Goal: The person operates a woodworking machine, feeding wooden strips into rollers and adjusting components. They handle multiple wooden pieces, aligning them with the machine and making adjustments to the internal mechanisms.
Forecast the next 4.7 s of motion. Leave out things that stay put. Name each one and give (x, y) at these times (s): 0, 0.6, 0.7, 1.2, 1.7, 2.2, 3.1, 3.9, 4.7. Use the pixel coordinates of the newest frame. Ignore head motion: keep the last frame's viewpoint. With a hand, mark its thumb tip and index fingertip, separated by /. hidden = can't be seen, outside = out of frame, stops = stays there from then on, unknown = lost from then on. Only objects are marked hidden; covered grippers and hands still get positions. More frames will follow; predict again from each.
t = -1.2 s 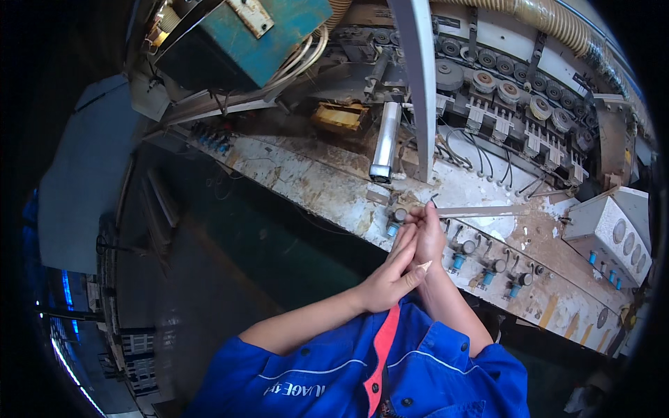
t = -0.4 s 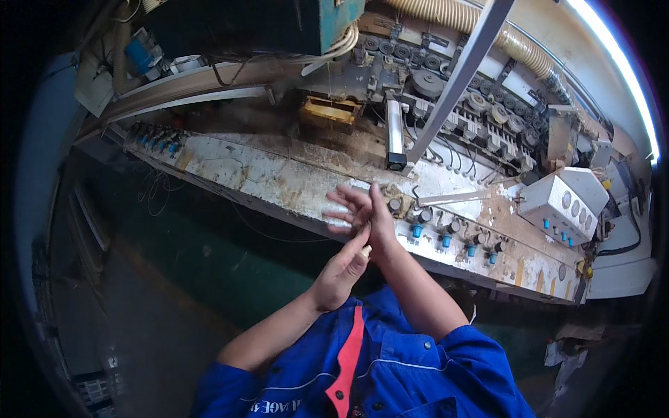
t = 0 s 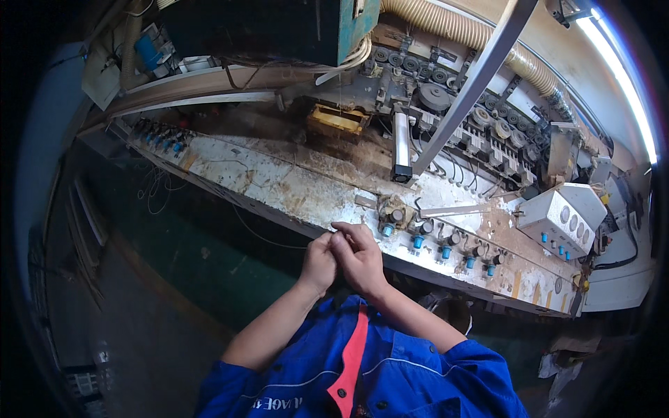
small scrap of dried glue: hidden hidden hidden (338, 237) (344, 250) (337, 253) hidden (362, 272) (364, 266)
left hand: (340, 236)/(351, 240) (353, 242)/(369, 234) (358, 247)/(377, 239) (326, 244)/(338, 233) (338, 259)/(354, 248) (319, 270)/(337, 253) (352, 301)/(366, 271) (308, 284)/(360, 268) (288, 280)/(355, 265)
right hand: (338, 236)/(338, 226) (361, 241)/(357, 232) (367, 239)/(366, 235) (404, 217)/(399, 217) (350, 257)/(351, 248) (425, 214)/(415, 232) (356, 267)/(356, 279) (371, 271)/(356, 278) (378, 262)/(373, 267)

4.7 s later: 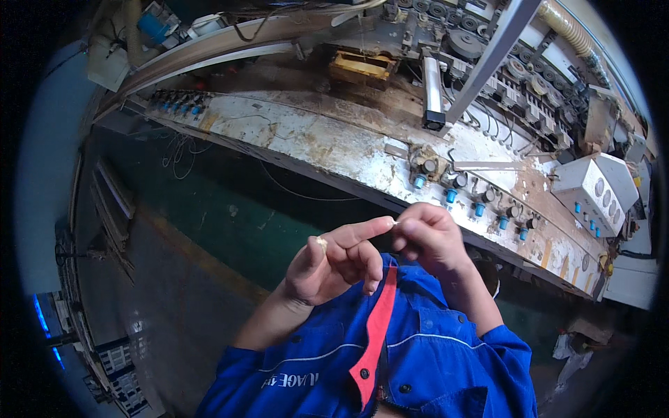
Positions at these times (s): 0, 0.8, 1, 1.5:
small scrap of dried glue: (393, 222) (385, 224) (408, 238) hidden
left hand: (306, 237)/(383, 220) (353, 223)/(347, 198) (334, 205)/(332, 200) (347, 185)/(372, 153)
right hand: (409, 218)/(404, 222) (373, 225)/(372, 230) (412, 203)/(406, 221) (367, 191)/(369, 151)

